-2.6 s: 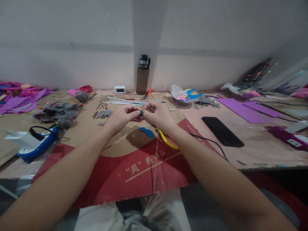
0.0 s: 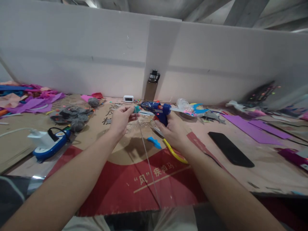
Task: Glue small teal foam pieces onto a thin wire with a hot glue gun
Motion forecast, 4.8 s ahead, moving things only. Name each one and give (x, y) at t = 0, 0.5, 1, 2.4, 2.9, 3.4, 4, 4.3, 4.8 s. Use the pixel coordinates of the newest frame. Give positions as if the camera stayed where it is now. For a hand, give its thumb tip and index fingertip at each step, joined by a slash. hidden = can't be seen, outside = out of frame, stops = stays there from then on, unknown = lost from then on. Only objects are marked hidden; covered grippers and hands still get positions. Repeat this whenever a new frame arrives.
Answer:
thin wire with teal foam bud: (137, 110) (137, 110) (137, 110) (137, 111) (136, 109) (141, 112) (146, 115) (149, 116) (149, 118)
blue hot glue gun: (159, 110) (157, 111) (157, 112) (156, 112) (161, 109) (169, 115) (181, 123) stops
left hand: (136, 106)/(135, 109) (136, 106)/(136, 108) (136, 106)/(135, 109) (137, 106)/(135, 109) (135, 106)/(134, 108) (138, 111)/(140, 111) (143, 116)/(145, 115) (149, 116)/(149, 115) (150, 116)/(147, 117)

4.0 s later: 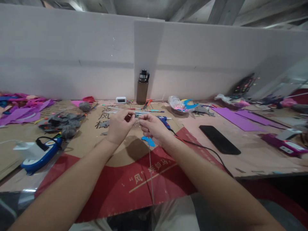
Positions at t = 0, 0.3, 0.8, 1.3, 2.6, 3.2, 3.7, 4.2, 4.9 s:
thin wire with teal foam bud: (137, 116) (140, 117) (140, 119) (140, 118) (142, 121) (133, 116) (127, 114) stops
blue hot glue gun: (164, 120) (164, 120) (164, 120) (164, 120) (164, 120) (164, 120) (160, 121) (160, 108) (144, 113)
left hand: (134, 117)/(136, 116) (140, 116)/(140, 115) (140, 117)/(139, 118) (141, 116)/(139, 117) (143, 118)/(140, 119) (133, 113)/(130, 115) (128, 110)/(125, 112) stops
right hand: (137, 121)/(142, 119) (142, 117)/(145, 119) (143, 117)/(145, 120) (143, 117)/(145, 122) (143, 118)/(145, 121) (141, 122)/(140, 124) (162, 120)/(166, 122) (159, 117)/(159, 113) (145, 123)/(143, 117)

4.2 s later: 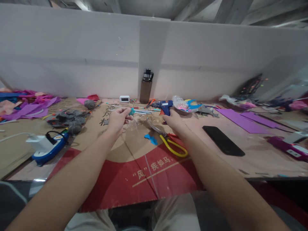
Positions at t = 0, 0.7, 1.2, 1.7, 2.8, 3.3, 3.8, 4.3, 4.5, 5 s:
thin wire with teal foam bud: (132, 112) (130, 112) (131, 112) (131, 112) (132, 113) (136, 112) (142, 117) (145, 120) stops
blue hot glue gun: (164, 107) (148, 111) (147, 112) (147, 112) (155, 107) (163, 118) (173, 120) stops
left hand: (132, 109)/(131, 111) (130, 109)/(129, 110) (130, 109)/(129, 111) (130, 108)/(129, 111) (133, 109)/(131, 111) (135, 110)/(135, 112) (141, 115)/(141, 116) (145, 118)/(145, 120) stops
right hand: (162, 116)/(162, 112) (148, 121)/(147, 115) (147, 121)/(146, 115) (148, 121)/(146, 115) (153, 117)/(153, 111) (165, 116)/(169, 116) (144, 119)/(146, 118) (149, 117)/(148, 117) (149, 117)/(147, 119) (148, 117)/(148, 121)

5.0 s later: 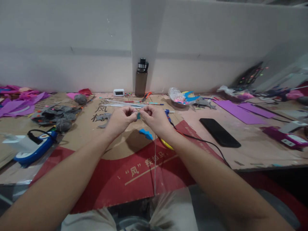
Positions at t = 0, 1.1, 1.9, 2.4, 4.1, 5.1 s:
thin wire with teal foam bud: (139, 116) (138, 119) (139, 120) (137, 118) (125, 103) (124, 103)
blue hot glue gun: (167, 114) (167, 114) (167, 114) (167, 114) hidden (145, 100)
left hand: (138, 115)/(137, 116) (139, 117)/(139, 118) (142, 119)/(140, 120) (140, 117)/(136, 117) (124, 99)/(124, 102) (123, 99)/(123, 101)

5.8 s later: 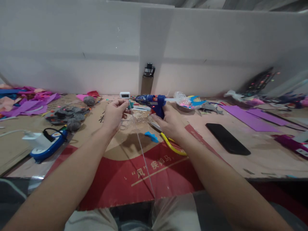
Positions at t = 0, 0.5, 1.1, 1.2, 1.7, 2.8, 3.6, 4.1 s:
thin wire with teal foam bud: (131, 105) (135, 107) (143, 111) (144, 111) (145, 113) (145, 115) stops
blue hot glue gun: (155, 103) (164, 115) (174, 116) stops
left hand: (130, 102)/(129, 103) (134, 106)/(134, 107) (141, 110)/(141, 110) (143, 110)/(142, 110) (145, 110)/(142, 109) (146, 113)/(144, 114) stops
right hand: (153, 113)/(152, 105) (165, 115)/(169, 114) (145, 111)/(148, 113) (146, 110)/(150, 113) (146, 110)/(150, 116) (147, 111)/(152, 118) (147, 113)/(148, 114) (147, 113)/(148, 115)

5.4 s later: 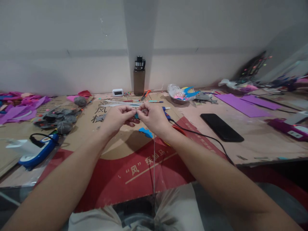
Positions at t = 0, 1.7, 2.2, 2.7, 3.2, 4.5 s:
thin wire with teal foam bud: (137, 116) (124, 104) stops
blue hot glue gun: (165, 112) (155, 98) (144, 96) (140, 99) stops
left hand: (139, 111)/(138, 113) (120, 101)/(121, 103) (118, 101)/(119, 103) stops
right hand: (138, 111)/(139, 114) (155, 107)/(157, 101) (145, 108)/(144, 98) (144, 111)/(142, 101) (143, 111)/(141, 102) (144, 110)/(143, 100)

